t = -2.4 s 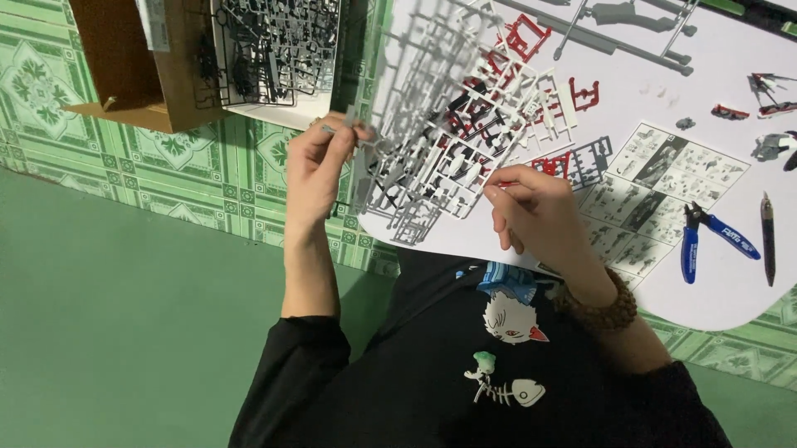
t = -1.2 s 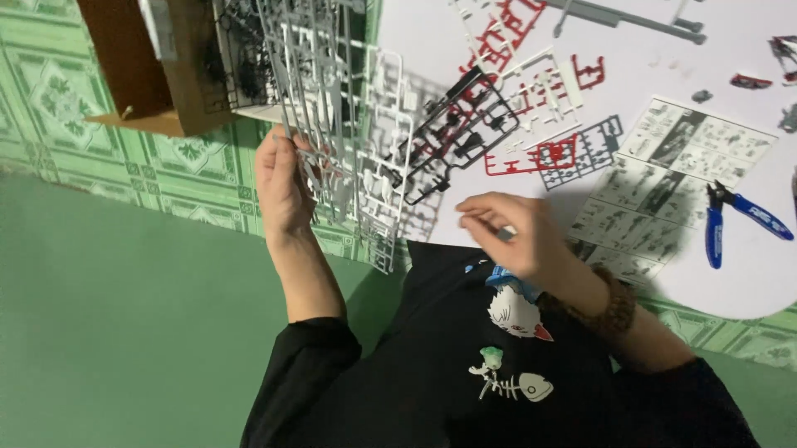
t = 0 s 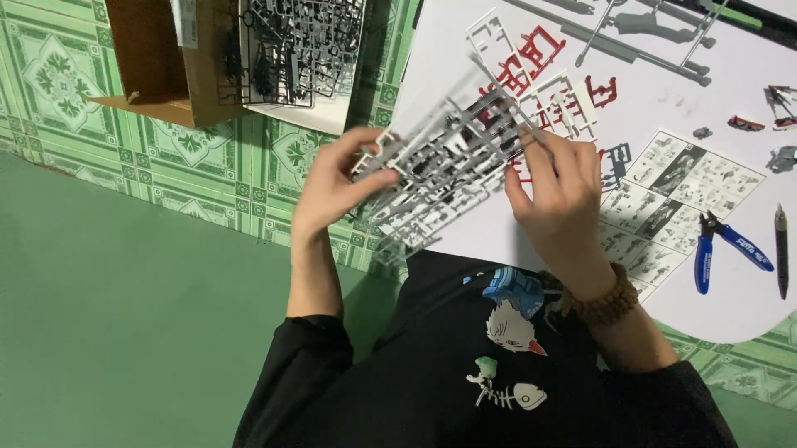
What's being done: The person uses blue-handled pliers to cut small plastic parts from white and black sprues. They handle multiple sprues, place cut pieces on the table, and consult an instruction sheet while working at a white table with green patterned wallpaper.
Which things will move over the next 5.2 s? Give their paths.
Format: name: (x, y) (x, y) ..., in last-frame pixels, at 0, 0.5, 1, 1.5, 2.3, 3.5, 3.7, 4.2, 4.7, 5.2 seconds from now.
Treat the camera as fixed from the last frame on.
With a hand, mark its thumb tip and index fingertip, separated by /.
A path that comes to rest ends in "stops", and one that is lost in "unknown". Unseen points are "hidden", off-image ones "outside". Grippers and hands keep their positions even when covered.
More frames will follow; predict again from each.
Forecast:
stack of grey, white and black sprues: (438, 168) (454, 151) (448, 152) (416, 139) (344, 147) (486, 121) (473, 125) stops
small white sprue: (560, 112) (560, 112) (559, 109) (594, 98) (594, 134) (591, 116) stops
left hand: (400, 177)/(389, 129) (421, 171)/(403, 148) (403, 166)/(391, 154) (376, 156)/(365, 148) (317, 155)/(325, 113) (454, 129)/(440, 81) (449, 140)/(429, 82) (301, 76)/(274, 64) (317, 80)/(294, 65) (307, 73)/(289, 64)
right hand: (510, 161)/(523, 137) (545, 153)/(547, 137) (571, 131)/(596, 102) (613, 127)/(640, 91) (631, 147)/(643, 121) (620, 142)/(628, 120) (613, 151)/(620, 132) (616, 175)/(617, 162) (602, 174)/(605, 161) (599, 174)/(604, 162)

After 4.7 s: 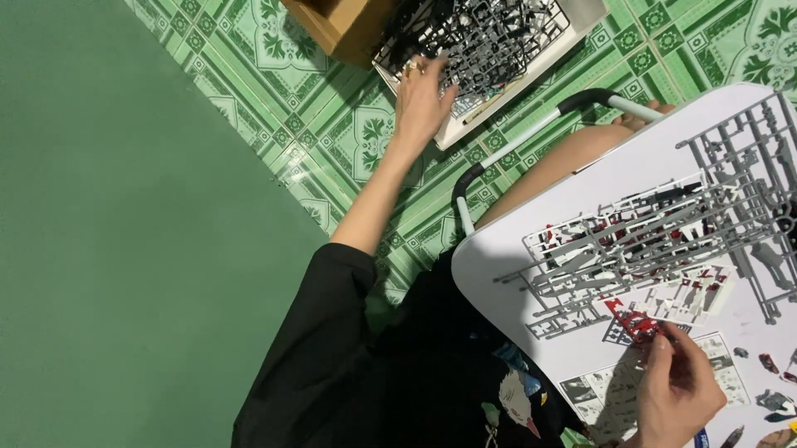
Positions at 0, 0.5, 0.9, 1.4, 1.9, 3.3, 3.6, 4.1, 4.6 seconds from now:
bunch of black and grey sprues: (492, 50) (492, 53) (491, 49) (487, 71) (475, 74) (750, 305) (757, 313) (687, 293) (661, 249)
small grey sprue: hidden hidden hidden hidden hidden (475, 39) (475, 39) (475, 39) (455, 39)
left hand: (457, 89)/(447, 61) (450, 75)/(439, 54) (467, 71)/(442, 10) (461, 57)/(451, 34) (438, 33)/(432, 18) (639, 212)/(640, 214) (638, 222)/(635, 225) (604, 241)/(620, 241) (444, 43)/(416, 22)
right hand: (666, 338)/(670, 328) (662, 336)/(666, 327) (657, 333)/(663, 323) (654, 337)/(658, 323) (651, 335)/(658, 321) (680, 344)/(661, 343) (688, 348)/(670, 347) (657, 351)/(641, 345) (666, 323)/(663, 301)

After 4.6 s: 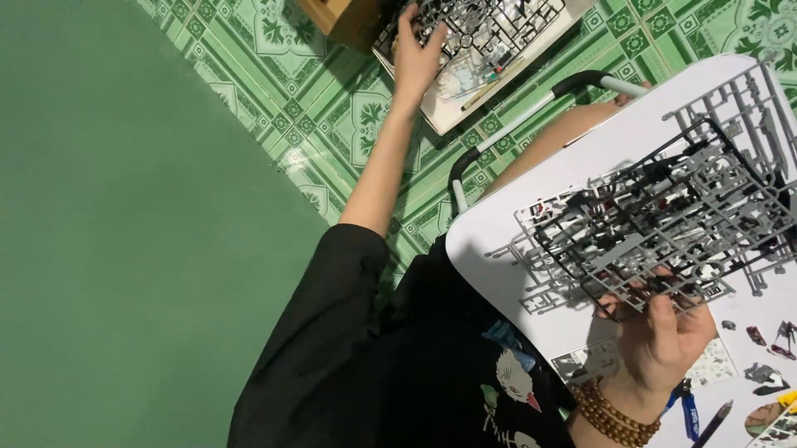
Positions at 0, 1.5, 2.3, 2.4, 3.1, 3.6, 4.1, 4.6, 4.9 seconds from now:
bunch of black and grey sprues: (654, 221) (655, 217) (654, 218) (653, 218) (656, 221) (651, 220) (655, 226) (654, 231) (760, 209)
large black sprue: (504, 25) (475, 34) (455, 28) (459, 28) (510, 35) (529, 18) (536, 16) (493, 26) (633, 72)
small grey sprue: (455, 22) (560, 48) stops
left hand: (443, 27)/(416, 7) (442, 39)/(423, 2) (395, 7)/(415, 11) (386, 7)/(413, 7) (378, 8)/(446, 12) (393, 20)/(458, 23) (396, 19)/(452, 22) (419, 24)/(431, 15) (534, 54)/(554, 36)
right hand: (659, 294)/(656, 275) (658, 283)/(657, 270) (649, 286)/(646, 272) (649, 285)/(648, 272) (648, 283)/(647, 266) (647, 286)/(649, 273) (648, 291)/(647, 281) (652, 293)/(650, 278) (735, 294)/(715, 270)

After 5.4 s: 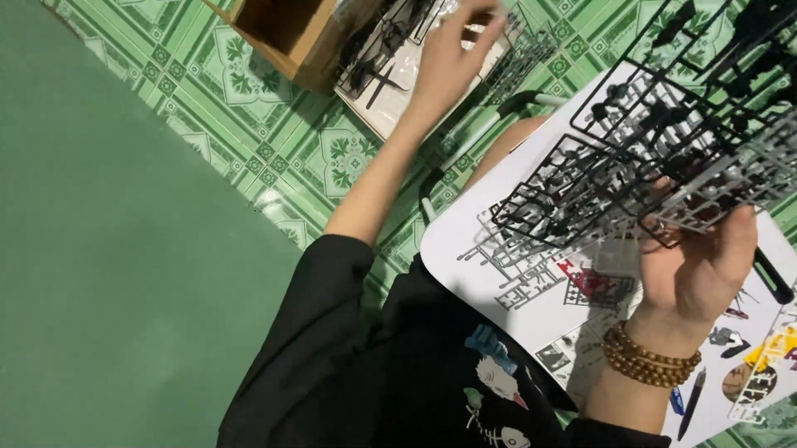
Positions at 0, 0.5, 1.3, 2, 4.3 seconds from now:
bunch of black and grey sprues: (710, 112) (696, 121) (617, 119) (559, 102) (451, 80)
large black sprue: (579, 174) (579, 174) (579, 174) hidden (773, 407)
small grey sprue: (523, 60) (481, 12) (558, 107) (468, 70) hidden
left hand: (507, 35)/(504, 16) (468, 17)/(469, 23) (496, 124)/(488, 110) (451, 142)/(438, 110) (438, 38)/(441, 27)
right hand: (737, 206)/(708, 171) (715, 200)/(673, 186) (642, 178)/(601, 190) (643, 189)/(607, 148) outside

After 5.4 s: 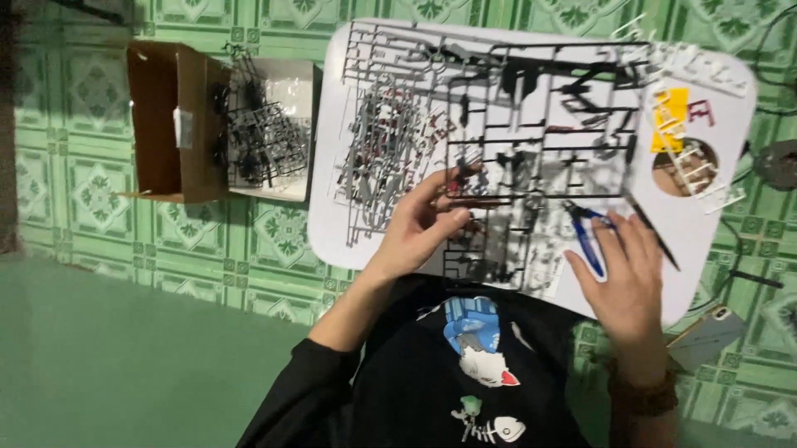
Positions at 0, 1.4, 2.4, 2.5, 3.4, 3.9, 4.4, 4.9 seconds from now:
large black sprue: (542, 143) (366, 138) (375, 134) (376, 137) (489, 132) (475, 133) (485, 132) (450, 145)
blue-handled pliers: (588, 231) (666, 281) (671, 274) (670, 273) (666, 272) (663, 267) (661, 273) (667, 269)
left hand: (467, 213)/(473, 172) (312, 169)/(320, 145) (320, 161)/(326, 150) (318, 164)/(327, 151) (405, 156)/(418, 135) (415, 158)/(428, 136) (430, 183)/(428, 149) (407, 175)/(405, 143)
right hand: (567, 252)/(594, 225) (675, 275)/(639, 272) (670, 264)/(640, 279) (685, 267)/(649, 264) (660, 276)/(645, 259) (649, 266)/(638, 250) (654, 271)/(641, 253) (658, 278)/(649, 250)

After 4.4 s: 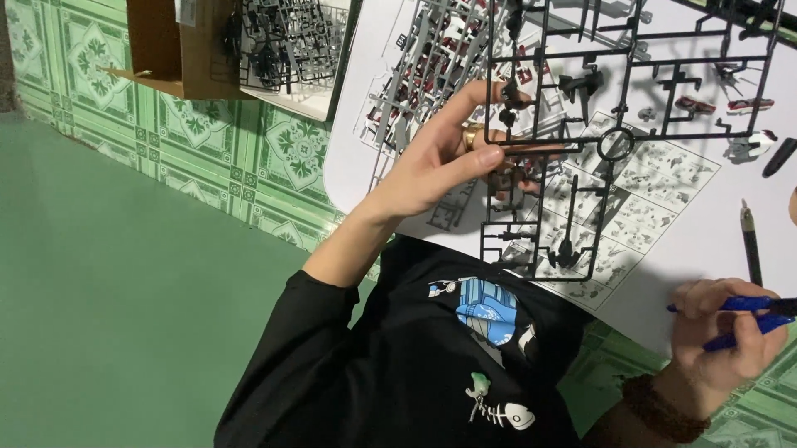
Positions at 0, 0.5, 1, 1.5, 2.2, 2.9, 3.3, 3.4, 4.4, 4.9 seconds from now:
large black sprue: (610, 100) (545, 105) (487, 58) (490, 69) (567, 101) (749, 225) (779, 304) (781, 310) (760, 260) (783, 267)
blue-handled pliers: (745, 315) (754, 310) (743, 311) (743, 306) (747, 300) (647, 300) (615, 278) (609, 298) (602, 279) (601, 276)
left hand: (502, 156)/(513, 105) (475, 139)/(481, 86) (419, 108)/(410, 51) (423, 120)/(415, 58) (451, 229)/(442, 143) (551, 267)/(583, 174) (580, 304)/(621, 220) (583, 302)/(625, 220) (603, 269)/(636, 191) (615, 270)/(649, 194)
right hand: (740, 313)/(730, 286) (737, 319)/(740, 284) (715, 312)/(714, 294) (710, 308)/(706, 287) (739, 300)/(726, 271) (622, 290)/(638, 257) (619, 265)/(630, 233) (704, 323)/(672, 250) (674, 279)/(625, 244) (698, 278)/(676, 266)

